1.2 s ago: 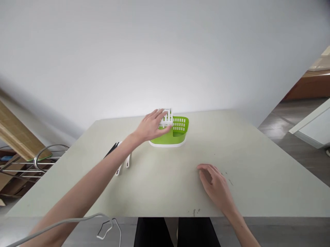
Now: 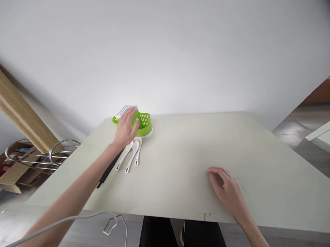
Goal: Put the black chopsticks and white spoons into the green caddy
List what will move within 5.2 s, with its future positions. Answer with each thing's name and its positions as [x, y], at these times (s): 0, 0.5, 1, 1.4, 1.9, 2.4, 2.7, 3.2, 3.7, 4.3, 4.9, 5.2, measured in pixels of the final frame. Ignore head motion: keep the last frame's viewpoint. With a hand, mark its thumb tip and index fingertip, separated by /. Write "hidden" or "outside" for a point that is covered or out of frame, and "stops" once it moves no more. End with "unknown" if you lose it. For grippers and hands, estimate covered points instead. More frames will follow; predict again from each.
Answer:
three white spoons: [131, 153] [131, 153] [131, 153] [131, 153] [131, 153] [131, 153] [131, 153] [131, 153] [131, 153] [131, 153] [136, 145] [140, 144]
left hand: [139, 121]/[139, 110] [169, 139]/[168, 145] [162, 141]/[161, 148] [160, 142]/[159, 150] [154, 148]/[153, 155] [156, 144]/[155, 151] [159, 142]/[158, 148] [167, 134]/[165, 140] [166, 140]/[163, 146] [137, 150]/[136, 155] [144, 157]/[145, 145] [145, 156]/[145, 143]

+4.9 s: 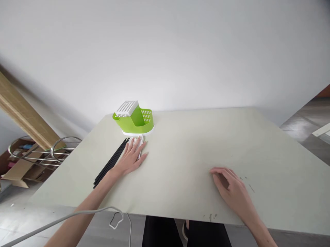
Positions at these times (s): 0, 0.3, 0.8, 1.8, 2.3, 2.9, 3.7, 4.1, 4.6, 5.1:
three white spoons: [137, 142] [141, 141] [147, 143] [213, 146] [213, 155] stops
pair of black chopsticks: [109, 161] [109, 161] [109, 161] [109, 161] hidden hidden hidden hidden hidden [159, 158]
pair of black chopsticks: [110, 163] [110, 163] [110, 163] [110, 163] [118, 153] [154, 160] [171, 163] [172, 163] [172, 163] [166, 164]
pair of black chopsticks: [112, 164] [112, 164] [112, 164] [112, 164] hidden hidden [175, 162] [176, 162] [176, 162] [172, 164]
left hand: [146, 155]/[147, 142] [146, 153]/[146, 140] [148, 155]/[150, 142] [223, 159]/[225, 148] [123, 154]/[123, 142] [156, 162]/[157, 148] [179, 197]/[183, 163] [149, 139]/[146, 121] [165, 164]/[171, 147] [170, 179]/[175, 159]
right hand: [214, 175]/[210, 174] [215, 176]/[210, 174] [215, 175]/[211, 174] [229, 169]/[230, 161] [224, 170]/[227, 163] [224, 171]/[228, 163] [224, 169]/[226, 163] stops

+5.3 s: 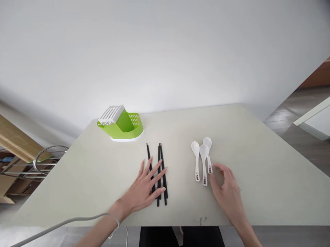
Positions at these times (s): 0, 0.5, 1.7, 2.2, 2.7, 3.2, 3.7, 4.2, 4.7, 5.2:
green cutlery caddy: [121, 126] [122, 125] [136, 121] [158, 118] [173, 119] [178, 121] stops
pair of black chopsticks: [151, 169] [154, 172] [154, 172] [154, 172] [154, 172] [154, 172] [153, 171] [151, 174] [143, 166] [143, 166]
left hand: [164, 190]/[169, 170] [125, 144]/[121, 127] [133, 125]/[127, 114] [166, 129]/[160, 113] [173, 135]/[176, 117] [168, 135]/[172, 120] [151, 156]/[147, 154] [152, 167]/[148, 170] [140, 170]/[138, 173] [135, 172]/[136, 175]

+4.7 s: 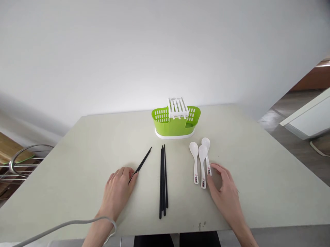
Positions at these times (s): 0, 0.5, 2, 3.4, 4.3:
pair of black chopsticks: [138, 169] [138, 169] [122, 166] [152, 207] [151, 227]
left hand: [135, 173]/[133, 176] [129, 175]/[130, 179] [129, 162]/[135, 165] [158, 195]/[160, 193] [165, 215]/[167, 211]
right hand: [210, 175]/[210, 166] [210, 175]/[210, 166] [214, 185]/[213, 175] [177, 225]/[168, 224] [184, 234]/[173, 217]

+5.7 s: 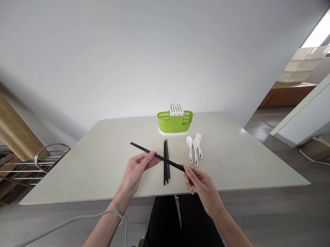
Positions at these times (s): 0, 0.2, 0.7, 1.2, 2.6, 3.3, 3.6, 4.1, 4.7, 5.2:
pair of black chopsticks: [158, 156] [159, 151] [146, 134] [141, 106] [159, 110] stops
pair of black chopsticks: [165, 163] [165, 163] [165, 163] [165, 163] [165, 163] [165, 163] [165, 159] [152, 160] [146, 129] [157, 141]
left hand: [155, 151]/[157, 156] [157, 147]/[158, 152] [141, 129]/[142, 132] [142, 102]/[142, 106] [155, 105]/[152, 108] [167, 149]/[162, 149] [165, 149]/[161, 150] [155, 150]/[154, 151] [148, 132]/[149, 133] [151, 131]/[151, 132]
right hand: [186, 167]/[178, 169] [185, 163]/[178, 164] [210, 151]/[202, 152] [216, 156]/[214, 158] [215, 159]/[214, 159] [215, 158]/[215, 159] [216, 158]/[216, 159] [215, 159]/[215, 160] [214, 160]/[215, 162] [190, 163]/[188, 164]

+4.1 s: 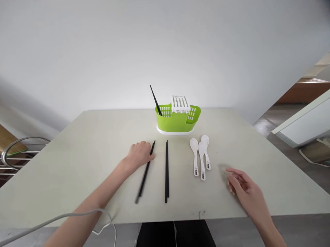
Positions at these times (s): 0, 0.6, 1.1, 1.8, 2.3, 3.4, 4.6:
pair of black chopsticks: [145, 172] [138, 132] [154, 147] [155, 145] [159, 146] [160, 146] [162, 149]
left hand: [150, 155]/[149, 156] [142, 133]/[143, 134] [146, 132]/[146, 132] [147, 135]/[147, 135] [154, 137]/[154, 138] [153, 137]/[156, 142] [154, 138]/[153, 147]
right hand: [228, 174]/[226, 172] [227, 174]/[225, 174] [197, 181]/[193, 179] [173, 168]/[171, 169] [175, 165]/[174, 163] [177, 164]/[175, 168] [177, 164]/[177, 170]

